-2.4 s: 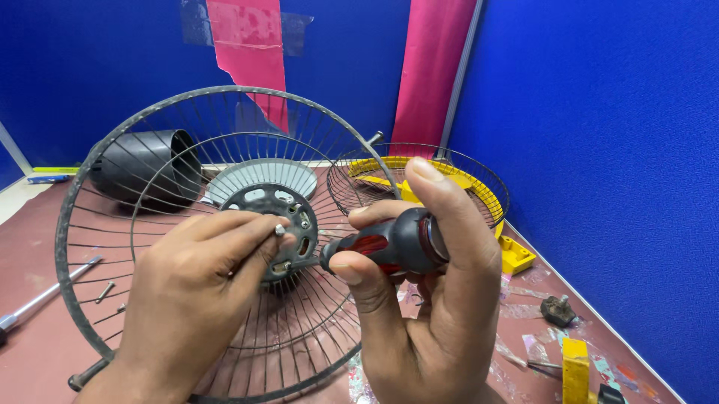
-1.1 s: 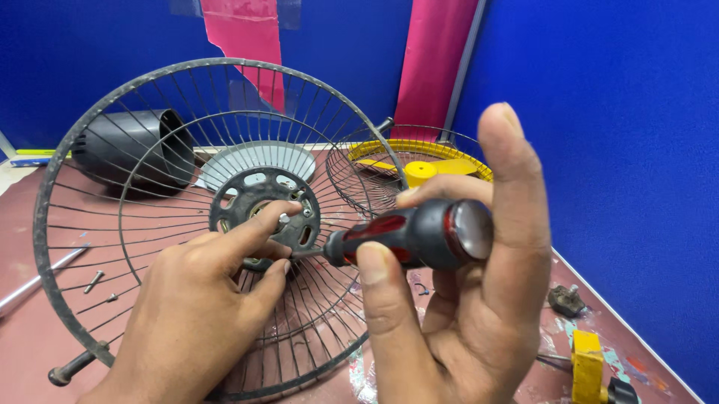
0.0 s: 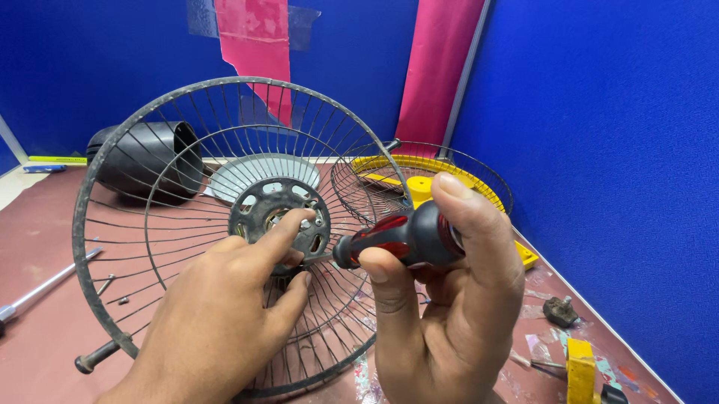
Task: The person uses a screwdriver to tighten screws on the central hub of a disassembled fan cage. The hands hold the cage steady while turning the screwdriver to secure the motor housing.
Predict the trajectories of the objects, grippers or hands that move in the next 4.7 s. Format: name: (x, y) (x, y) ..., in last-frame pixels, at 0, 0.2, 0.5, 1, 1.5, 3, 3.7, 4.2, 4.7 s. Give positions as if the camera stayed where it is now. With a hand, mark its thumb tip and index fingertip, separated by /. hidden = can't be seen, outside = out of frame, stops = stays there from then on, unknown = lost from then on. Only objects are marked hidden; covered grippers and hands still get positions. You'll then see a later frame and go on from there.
black and red screwdriver: (388, 242) (396, 249) (406, 239) (393, 249) (381, 252) (387, 249) (399, 237) (397, 239) (389, 239)
left hand: (302, 282)/(300, 209) (300, 281)/(302, 216) (297, 281)/(298, 216) (299, 277)/(302, 214) (299, 288)/(295, 221) (302, 287)/(297, 222) (296, 281)/(295, 224) (299, 281)/(300, 223) (302, 283)/(301, 218)
right hand: (365, 262)/(457, 204) (364, 270)/(466, 218) (423, 258)/(475, 194) (378, 274)/(452, 195) (363, 280)/(491, 191) (370, 263)/(475, 195) (386, 254)/(481, 183) (387, 259)/(484, 197) (370, 258)/(467, 201)

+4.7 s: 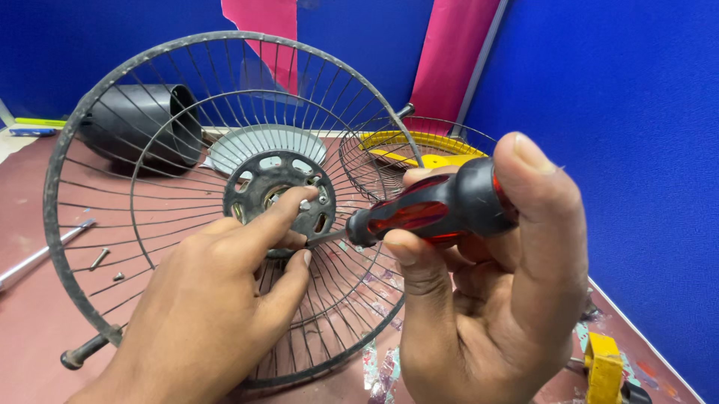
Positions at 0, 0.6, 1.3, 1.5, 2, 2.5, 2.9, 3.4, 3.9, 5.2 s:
black and red screwdriver: (416, 213) (420, 205) (424, 206) (427, 203) (420, 212) (416, 218) (419, 218) (428, 220) (416, 214) (418, 223)
right hand: (389, 236)/(521, 168) (420, 233)/(555, 148) (420, 231)/(568, 139) (407, 221)/(538, 150) (435, 234)/(549, 159) (416, 248)/(537, 168) (399, 234)/(525, 159) (401, 235)/(538, 159) (397, 238)/(546, 166) (381, 253)/(521, 178)

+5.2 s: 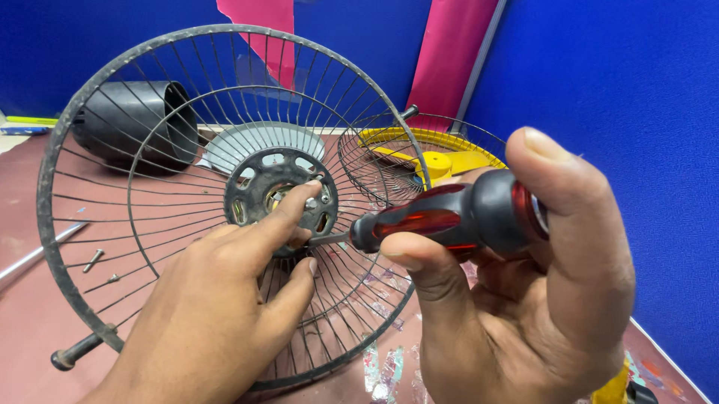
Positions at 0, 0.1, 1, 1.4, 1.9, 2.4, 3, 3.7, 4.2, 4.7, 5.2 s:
black and red screwdriver: (429, 222) (435, 219) (421, 234) (437, 229) (436, 217) (439, 200) (451, 233) (425, 201) (431, 196) (438, 201) (449, 190)
right hand: (389, 254)/(540, 173) (397, 251)/(545, 166) (375, 271)/(540, 174) (407, 240)/(613, 135) (400, 224)/(572, 135) (430, 213)/(625, 128) (411, 224)/(563, 145) (425, 209)/(576, 133) (445, 226)/(586, 121) (422, 209)/(567, 114) (441, 212)/(596, 128)

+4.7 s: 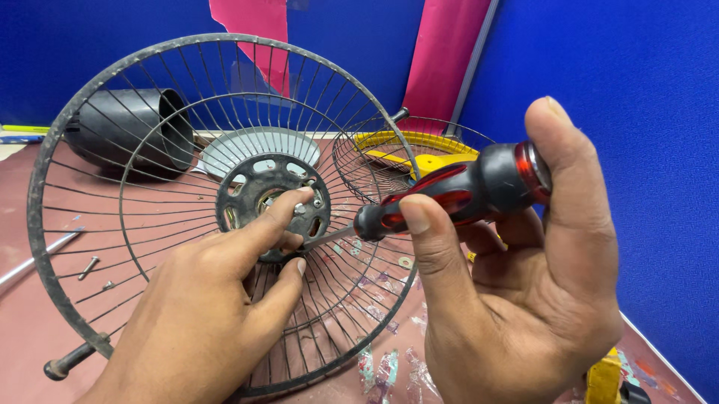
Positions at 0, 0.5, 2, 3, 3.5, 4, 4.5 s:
black and red screwdriver: (429, 201) (440, 191) (430, 198) (437, 200) (436, 194) (435, 194) (439, 207)
right hand: (414, 209)/(550, 116) (432, 212)/(578, 129) (418, 219)/(593, 113) (424, 224)/(585, 116) (432, 219)/(595, 128) (436, 210)/(567, 122) (415, 200)/(578, 111)

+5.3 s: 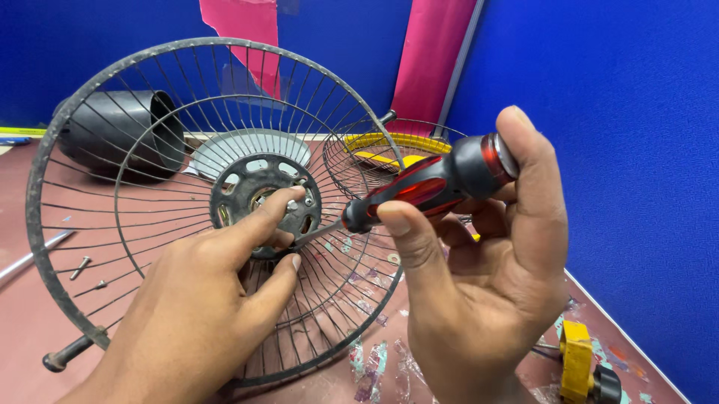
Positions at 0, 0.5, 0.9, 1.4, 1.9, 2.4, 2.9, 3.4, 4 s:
black and red screwdriver: (410, 192) (402, 201) (393, 211) (391, 248) (400, 267) (333, 270) (350, 266) (379, 230) (375, 239)
grey wire fan cage with motor hub: (265, 206) (262, 209) (267, 205) (269, 209) (259, 206) (222, 194) (203, 193) (233, 198) (238, 198)
left hand: (292, 265)/(295, 188) (247, 237)/(244, 201) (237, 197)/(270, 247) (317, 222)/(353, 252) (303, 234)/(325, 259) (260, 220)/(296, 247) (283, 241)/(313, 283) (295, 348)/(309, 324) (311, 316)/(310, 261)
right hand: (397, 200)/(518, 116) (407, 218)/(515, 120) (374, 217)/(494, 109) (402, 285)/(437, 206) (354, 259)/(462, 218) (298, 313)/(375, 262) (337, 287)/(381, 242) (370, 258)/(440, 217) (365, 265)/(432, 218)

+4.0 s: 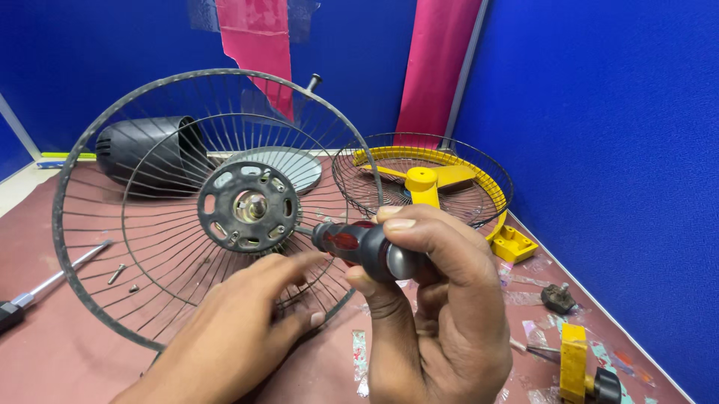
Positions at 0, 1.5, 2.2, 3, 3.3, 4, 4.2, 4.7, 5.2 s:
black and red screwdriver: (354, 244) (316, 253) (305, 276) (328, 263) (314, 265) (301, 287) (304, 291) (305, 280) (284, 301)
grey wire fan cage with motor hub: (247, 206) (262, 205) (305, 197) (310, 202) (312, 200) (294, 200) (283, 200) (264, 198) (265, 198)
left hand: (312, 315)/(313, 264) (331, 308)/(314, 304) (308, 273)/(288, 271) (339, 263)/(304, 235) (346, 267)/(307, 241) (359, 229)/(317, 190) (335, 226)/(300, 202) (256, 229)/(267, 244) (228, 224)/(275, 258)
right hand: (347, 266)/(402, 224) (311, 294)/(366, 246) (272, 301)/(277, 304) (292, 296)/(305, 284) (270, 348)/(293, 309) (241, 306)/(225, 287) (241, 271)/(243, 247) (253, 349)/(265, 306) (274, 320)/(319, 305)

